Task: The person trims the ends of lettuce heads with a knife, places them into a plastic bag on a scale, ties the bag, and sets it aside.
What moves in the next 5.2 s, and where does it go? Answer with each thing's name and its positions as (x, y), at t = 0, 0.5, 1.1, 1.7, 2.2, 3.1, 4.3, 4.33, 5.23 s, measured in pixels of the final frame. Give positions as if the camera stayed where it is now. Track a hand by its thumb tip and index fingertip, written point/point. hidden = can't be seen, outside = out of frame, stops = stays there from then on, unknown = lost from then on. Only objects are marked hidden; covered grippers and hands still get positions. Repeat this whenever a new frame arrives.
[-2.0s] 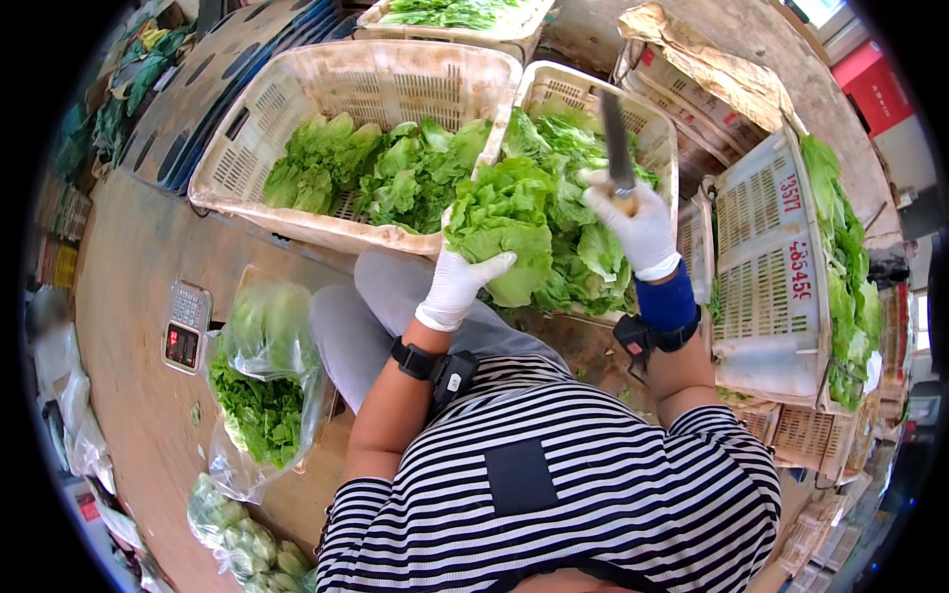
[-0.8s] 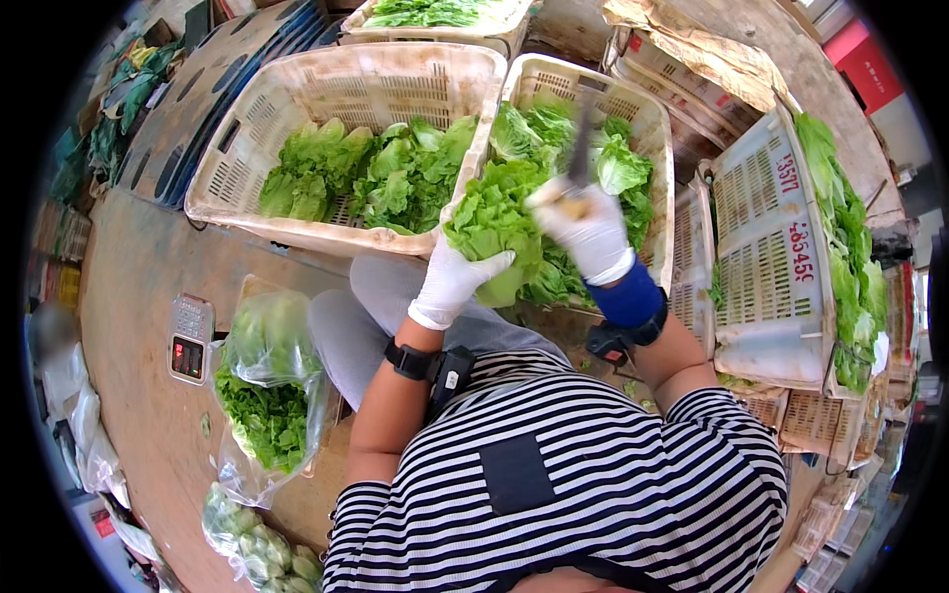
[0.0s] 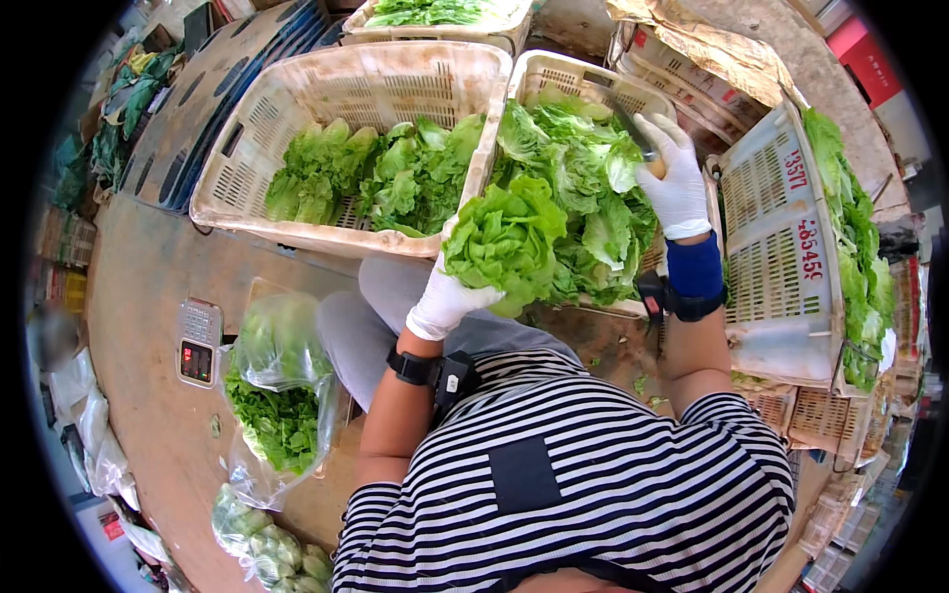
knife with wooden handle: (638, 139) (526, 250) (602, 206) (616, 212) (548, 236) (671, 174) (241, 278) (237, 270) (444, 190)
small green lettuce head: (504, 240) (515, 269) (520, 274) (555, 266) (554, 274) (543, 246) (268, 422) (268, 412) (270, 350)
clear plastic bag of lettuce: (277, 388) (277, 388) (277, 388) (277, 388) (277, 388) (277, 388) (269, 406) (268, 404) (281, 389)
left hand: (500, 294)/(477, 221) (517, 303)/(501, 216) (501, 284)/(506, 250) (532, 287)/(533, 205) (538, 295)/(526, 212) (534, 282)/(504, 204) (263, 438)/(271, 422) (262, 425)/(270, 411) (291, 458)/(296, 437)
right hand: (645, 160)/(646, 128) (542, 252)/(528, 241) (582, 235)/(578, 183) (592, 269)/(584, 202) (548, 251)/(548, 235) (659, 184)/(664, 146) (251, 321)/(255, 313) (253, 319)/(257, 313) (484, 198)/(470, 181)

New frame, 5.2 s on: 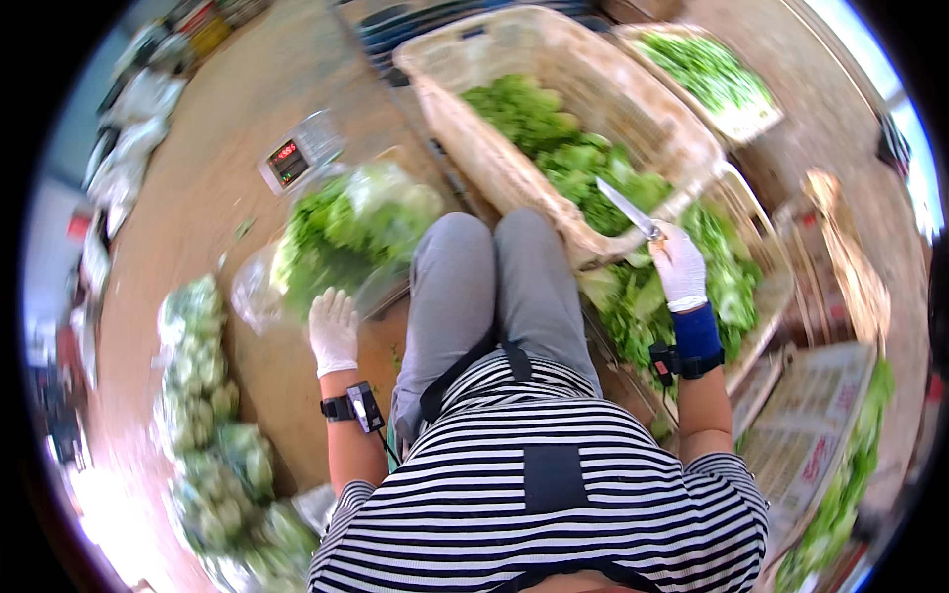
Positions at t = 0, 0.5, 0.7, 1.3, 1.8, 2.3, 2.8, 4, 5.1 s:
knife with wooden handle: (635, 215) (589, 210) (586, 213) (590, 205) (609, 180) (593, 142) hidden (780, 307) (760, 286)
slender romaine lettuce head: (593, 173) (593, 173) (593, 173) (593, 173) (593, 173) (593, 173) (571, 170) (703, 269) (710, 275)
left hand: (315, 301)/(332, 288) (281, 450)/(287, 432) (266, 471)/(271, 453) (238, 378)/(241, 359) (326, 284)/(336, 269) (452, 289)/(461, 291) (437, 300)/(441, 295) (690, 284)/(699, 236) (713, 315)/(752, 307)
right hand: (656, 244)/(657, 225) (614, 209)/(607, 192) (613, 212)/(615, 174) (618, 211)/(644, 158) (630, 201)/(631, 198) (593, 156)/(598, 154) (584, 139)/(583, 136) (759, 295)/(768, 278) (752, 328)/(719, 309)

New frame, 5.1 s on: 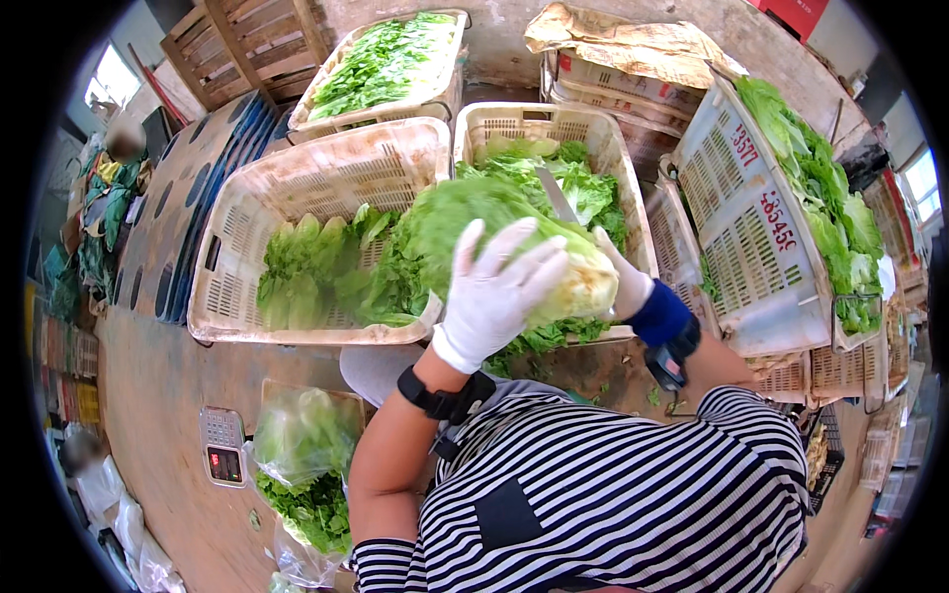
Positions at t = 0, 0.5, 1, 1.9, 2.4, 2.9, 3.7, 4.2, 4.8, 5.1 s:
knife with wooden handle: (560, 202) (640, 181) (625, 218) (591, 200) (556, 184) (409, 287) (391, 309) stops
slender romaine lettuce head: (512, 249) (551, 189) (576, 234) (598, 236) (398, 253) (299, 406) (284, 506) (295, 559) (362, 582) (367, 576)
left hand: (540, 287)/(558, 251) (530, 275)/(536, 246) (521, 334)/(513, 301) (524, 328)/(517, 294) (439, 291)/(434, 251) (324, 416)/(337, 364) (358, 450)/(339, 403) (343, 531)/(325, 498) (398, 578)/(381, 561) (404, 575)/(386, 555)
right hand: (596, 233)/(555, 252) (607, 215)/(602, 207) (608, 221)/(615, 222) (633, 251)/(607, 246) (524, 232)/(518, 233) (428, 278)/(405, 268) (403, 365)/(397, 352) (364, 464)/(351, 452) (309, 370)/(310, 370) (306, 373)/(307, 369)

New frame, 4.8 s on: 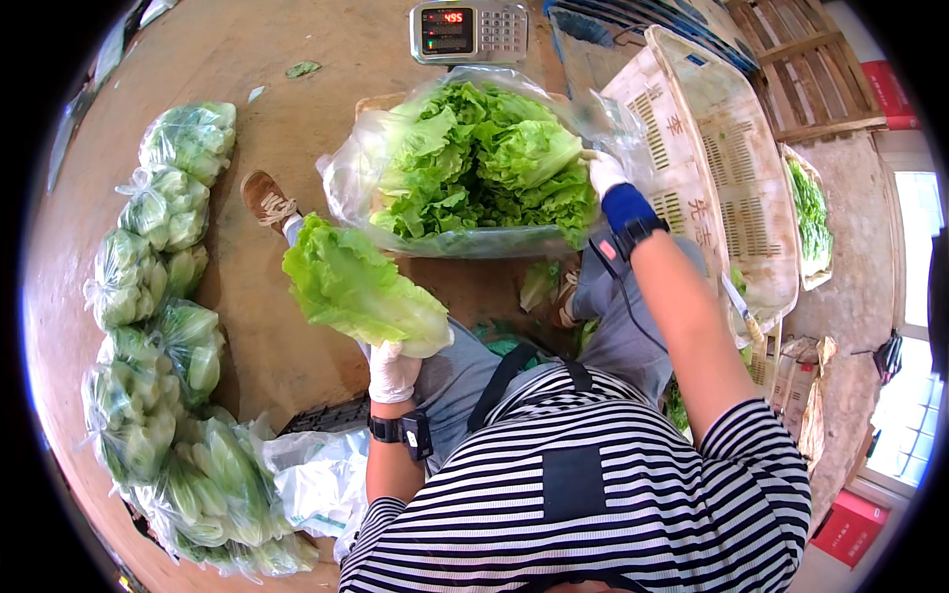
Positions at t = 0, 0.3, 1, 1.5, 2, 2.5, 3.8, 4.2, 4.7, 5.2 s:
slender romaine lettuce head: (363, 289) (369, 295) (374, 273) (373, 271) (373, 269) (373, 264) (497, 221) (458, 218) (747, 167) (683, 244)
pale green lettuce head: (564, 203) (564, 203) (568, 223) (554, 227) (544, 225) (553, 224) (706, 218) (618, 244) (829, 223) (715, 261)
left hand: (395, 345)/(386, 298) (395, 348)/(391, 299) (397, 326)/(403, 288) (395, 322)/(402, 286) (392, 318)/(401, 280) (392, 315)/(401, 278) (539, 257)/(531, 227) (527, 255)/(537, 235) (781, 204)/(765, 192) (728, 171)/(710, 151)
right hand: (587, 159)/(578, 156) (572, 150)/(568, 148) (583, 187)/(581, 182) (559, 181)/(570, 179) (581, 180)/(574, 200) (613, 188)/(591, 189) (723, 306)/(711, 246) (607, 322)/(654, 240) (812, 257)/(805, 229) (708, 276)/(709, 270)

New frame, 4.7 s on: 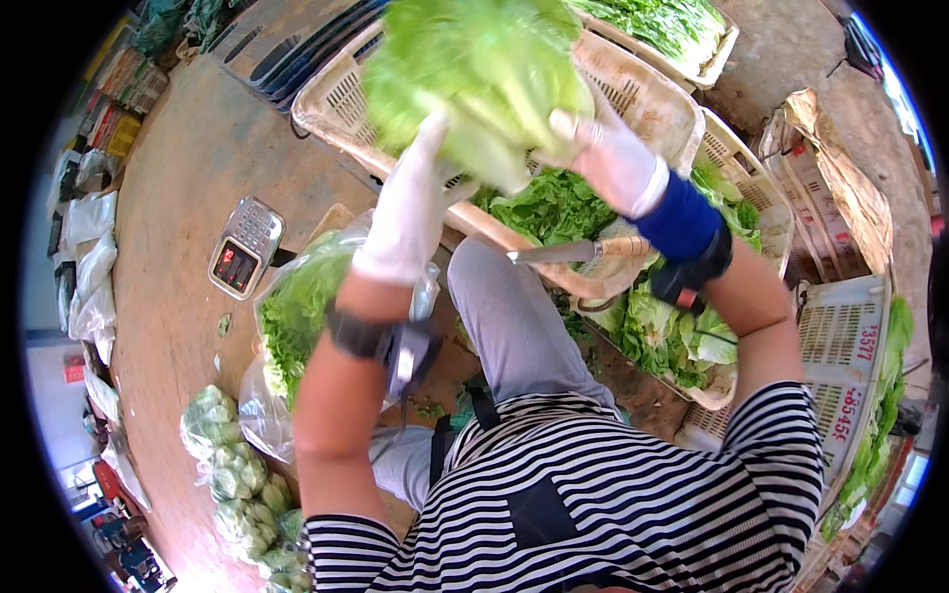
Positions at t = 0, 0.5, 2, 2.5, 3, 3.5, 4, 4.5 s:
knife with wooden handle: (581, 251) (581, 251) (581, 251) (581, 251) (731, 279) (687, 345) (681, 333) (728, 302)
slender romaine lettuce head: (437, 111) (524, 201) stops
pale green lettuce head: (501, 71) (577, 173) stops
large leafy lettuce head: (556, 205) hidden (521, 87) (492, 200) (613, 313) (619, 330) (615, 334) (636, 320)
left hand: (448, 137)/(451, 127) (451, 123)/(434, 117) (386, 92)/(366, 83) (423, 190)/(483, 163) (603, 325)/(613, 287) (648, 337)/(627, 297) (640, 342)/(619, 300) (651, 330)/(651, 299)
right hand: (559, 124)/(554, 77) (589, 190)/(597, 173) (519, 25)/(504, 18) (606, 228)/(601, 190) (709, 292)/(715, 273) (679, 352)/(684, 341) (671, 341)/(677, 335) (707, 325)/(706, 327)

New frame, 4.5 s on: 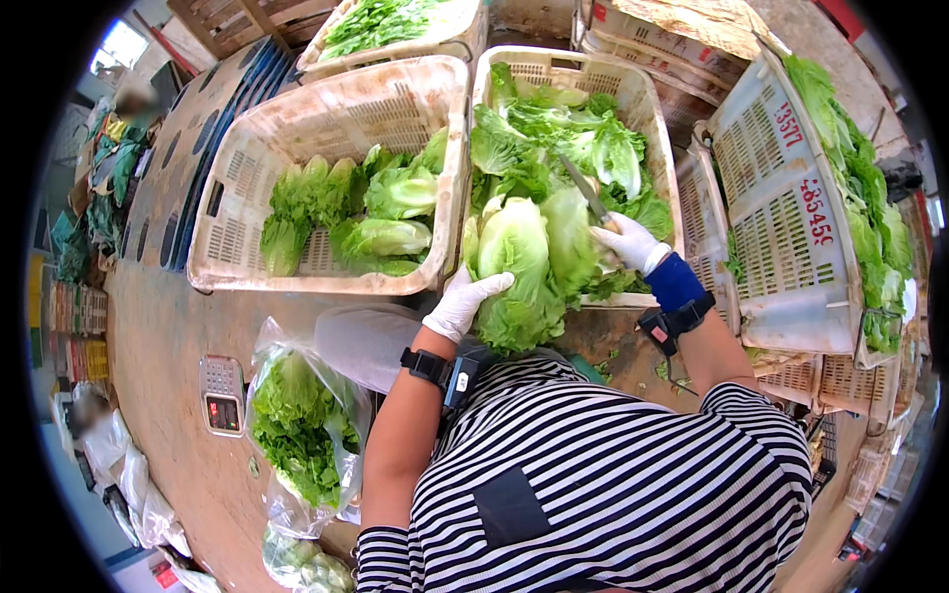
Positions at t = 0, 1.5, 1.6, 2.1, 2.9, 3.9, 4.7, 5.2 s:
knife with wooden handle: (592, 199) (578, 159) (582, 160) (612, 150) (671, 133) (634, 114) (643, 113) (596, 157)
large leafy lettuce head: (517, 274) (547, 246) (552, 247) (596, 217) (509, 218) (494, 216) (503, 221) (500, 244)
left hand: (511, 277)/(508, 249) (507, 216)/(514, 214) (518, 217)/(518, 214) (510, 203)/(466, 185) (475, 252)/(456, 220) (449, 247)/(438, 222) (456, 250)/(441, 219) (459, 264)/(435, 221)
right hand: (592, 233)/(597, 234) (564, 200)/(561, 201) (563, 203)/(558, 204) (623, 180)/(591, 171) (637, 136)/(632, 141) (602, 160)/(614, 152) (616, 148)/(626, 151) (554, 210)/(556, 195)

